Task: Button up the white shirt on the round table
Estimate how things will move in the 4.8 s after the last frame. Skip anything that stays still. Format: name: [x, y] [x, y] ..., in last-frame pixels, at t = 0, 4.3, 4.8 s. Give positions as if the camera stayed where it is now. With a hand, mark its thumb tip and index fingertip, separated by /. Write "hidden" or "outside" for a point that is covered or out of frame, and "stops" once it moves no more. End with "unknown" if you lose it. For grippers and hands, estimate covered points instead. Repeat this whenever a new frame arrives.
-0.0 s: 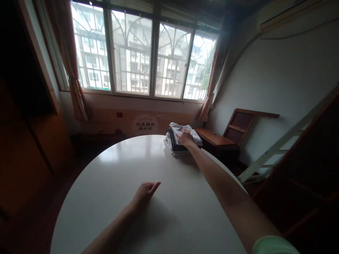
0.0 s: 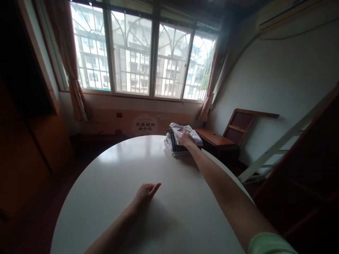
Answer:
white shirt: [185, 133] [170, 168] [161, 208]
left hand: [160, 182]/[150, 193] [121, 185]/[126, 184] [152, 189]/[155, 186]
right hand: [178, 136]/[181, 135] [232, 204]/[226, 191] [190, 190]/[190, 190]

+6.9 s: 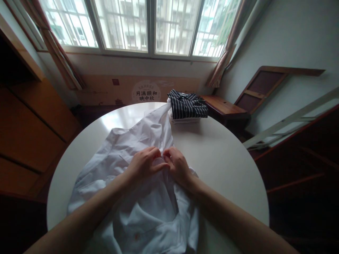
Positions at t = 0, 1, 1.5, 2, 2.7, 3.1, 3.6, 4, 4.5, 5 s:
left hand: [166, 165]/[159, 161] [162, 161]/[158, 160] [160, 157]/[156, 162] [162, 158]/[160, 162] [161, 160]/[161, 162] stops

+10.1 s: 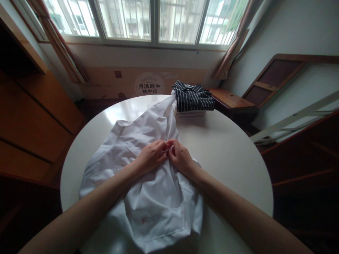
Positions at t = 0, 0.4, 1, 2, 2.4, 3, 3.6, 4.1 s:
left hand: [166, 154]/[168, 151] [161, 152]/[165, 149] [160, 150]/[163, 145] [162, 146]/[161, 148] [163, 148]/[165, 147] [162, 148]/[165, 149] [164, 147]/[164, 148] [165, 148]/[164, 149]

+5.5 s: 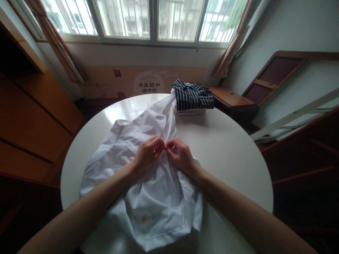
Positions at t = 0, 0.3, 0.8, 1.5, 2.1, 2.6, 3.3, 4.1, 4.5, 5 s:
left hand: [162, 147]/[163, 149] [162, 148]/[163, 149] [163, 148]/[163, 150] [164, 148]/[163, 149] [164, 149]/[164, 145] [168, 151]/[165, 148] [161, 151]/[163, 150] stops
right hand: [167, 149]/[167, 149] [167, 149]/[166, 149] [168, 149]/[166, 149] [167, 149]/[166, 149] [170, 147]/[168, 147] [179, 142]/[179, 140] [167, 150]/[165, 147] [167, 147]/[163, 144] [167, 147]/[162, 144] [171, 144]/[167, 144]

